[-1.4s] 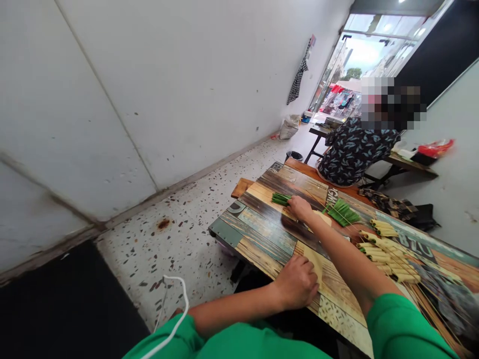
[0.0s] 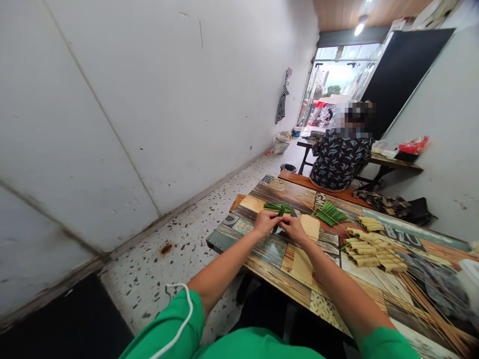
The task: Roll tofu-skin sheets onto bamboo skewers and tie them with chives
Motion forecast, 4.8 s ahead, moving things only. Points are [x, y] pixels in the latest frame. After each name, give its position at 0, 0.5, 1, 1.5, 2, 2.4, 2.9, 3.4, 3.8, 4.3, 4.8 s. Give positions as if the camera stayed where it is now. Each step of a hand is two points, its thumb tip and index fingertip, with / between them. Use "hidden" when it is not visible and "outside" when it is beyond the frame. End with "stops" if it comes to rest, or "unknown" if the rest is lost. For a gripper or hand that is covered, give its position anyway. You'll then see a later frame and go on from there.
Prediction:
small bunch of green chives: [278, 219] [292, 222] [296, 231] [302, 241] [300, 243] [303, 244] [305, 250] [306, 249] [305, 258] [304, 265] hidden
left hand: [282, 218]/[283, 218] [287, 225]/[289, 224] [291, 232]/[289, 239] [295, 232]/[293, 237] [297, 233]/[298, 236] [301, 234]/[299, 237] [310, 249]/[308, 246] [313, 256]/[313, 251] [306, 263]/[313, 259] [307, 272]/[311, 266] [307, 274]/[304, 278]
right hand: [277, 221]/[277, 225] [294, 230]/[294, 233] [301, 239]/[299, 241] [300, 238]/[302, 246] [300, 236]/[300, 238] [302, 237]/[301, 238] [311, 249]/[315, 250] [316, 253]/[318, 254] [314, 260]/[317, 263] [309, 267]/[309, 269] [308, 275]/[304, 279]

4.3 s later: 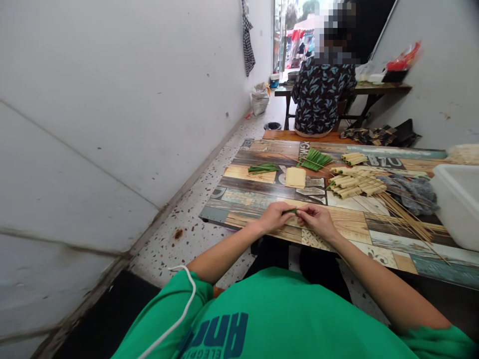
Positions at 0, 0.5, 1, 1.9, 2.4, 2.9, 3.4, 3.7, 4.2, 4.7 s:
pale tofu-skin sheet: [293, 217] [293, 209] stops
left hand: [296, 216]/[300, 211] [295, 218]/[295, 222] [295, 229]/[297, 222] [294, 218]/[293, 218] unknown
right hand: [296, 212]/[298, 214] [297, 218]/[295, 223] [296, 224]/[294, 222] [298, 216]/[299, 222] [298, 214]/[302, 221] [299, 213]/[303, 220] [300, 223]/[293, 220] [298, 221]/[294, 219] [294, 217]/[295, 220] [295, 217]/[296, 222]

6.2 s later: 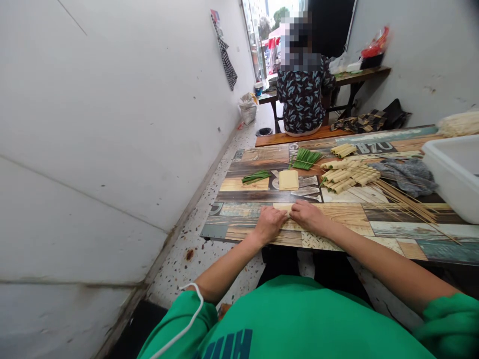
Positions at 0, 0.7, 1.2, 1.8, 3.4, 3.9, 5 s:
bamboo skewer: hidden hidden hidden hidden [400, 270] [322, 223] [314, 218]
left hand: [288, 217]/[285, 218] [286, 213]/[286, 216] [285, 209]/[285, 212] [290, 207]/[286, 209] stops
right hand: [290, 216]/[294, 220] [290, 212]/[293, 216] [291, 210]/[293, 212] [291, 208]/[292, 208] [417, 298]/[409, 296] [349, 236]/[343, 240] [338, 242]/[321, 224]

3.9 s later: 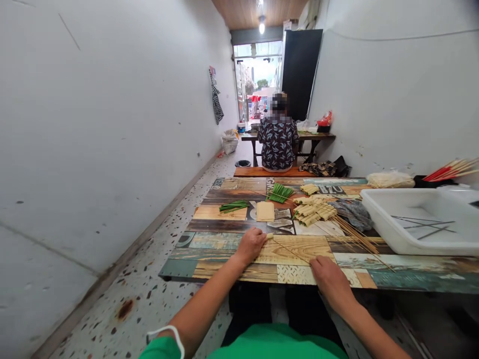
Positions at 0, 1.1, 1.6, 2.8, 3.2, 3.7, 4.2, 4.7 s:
pale tofu-skin sheet: [268, 236] [269, 237] [268, 235] [268, 234] [268, 233] [287, 228] [290, 231] [283, 233]
bamboo skewer: [295, 254] [288, 249] [287, 257] [284, 253] [275, 244] [294, 235] hidden hidden
left hand: [267, 237]/[264, 241] [269, 238]/[266, 242] [268, 237]/[266, 242] [269, 236]/[265, 244] [268, 236]/[265, 244] [284, 233]/[283, 235] [279, 247]/[278, 242] [256, 249]/[259, 252]
right hand: [317, 267]/[313, 272] [309, 275]/[294, 255] [302, 276]/[293, 263] [302, 271]/[290, 260] [285, 252]/[280, 248] [304, 246]/[297, 238] [292, 222]/[290, 223] [266, 213]/[270, 217]

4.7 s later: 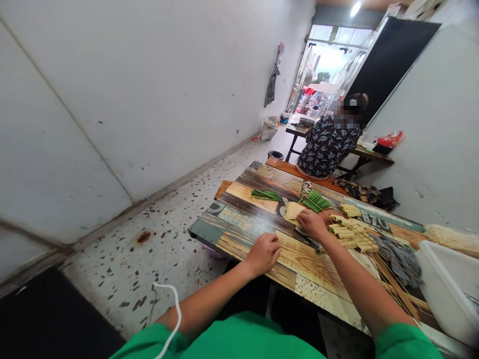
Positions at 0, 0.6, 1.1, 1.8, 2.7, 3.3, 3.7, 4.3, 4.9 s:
pale tofu-skin sheet: [294, 212] [294, 212] [299, 211] [284, 247] stops
small bunch of green chives: hidden hidden hidden [268, 195] [269, 189] [269, 203] [270, 192] [262, 205] [269, 215]
left hand: [281, 249]/[282, 253] [281, 249]/[281, 253] [280, 248]/[283, 250] [287, 261]/[280, 260] [277, 241]/[282, 238] [274, 198]/[271, 203] [272, 189]/[270, 190] [266, 210]/[260, 211] [267, 206]/[264, 207]
right hand: [298, 217]/[299, 222] [299, 217]/[298, 218] [307, 205]/[304, 207] [275, 203]/[276, 201] [275, 194]/[274, 195] [270, 206]/[270, 211] [270, 197]/[268, 198] [259, 212]/[264, 216] [266, 213]/[270, 219]

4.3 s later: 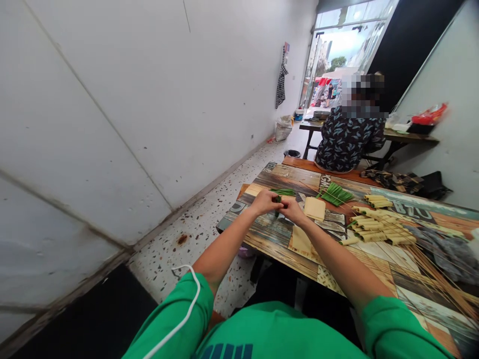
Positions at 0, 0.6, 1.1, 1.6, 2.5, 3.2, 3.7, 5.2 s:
small bunch of green chives: [278, 200] [285, 209] [294, 218] [297, 231] [307, 236] [307, 237] [308, 237] hidden
left hand: [282, 205]/[276, 206] [282, 201]/[279, 202] [294, 212]/[292, 211] [299, 220]/[303, 214] [309, 238]/[313, 234] [311, 238]/[312, 236] [309, 237]/[308, 233] [302, 243]/[300, 246]
right hand: [276, 208]/[281, 211] [281, 207]/[286, 214] [293, 215]/[296, 217] [300, 226]/[305, 230] [311, 236]/[311, 237] [309, 241]/[309, 240] [311, 240]/[311, 244] [306, 246]/[304, 250]

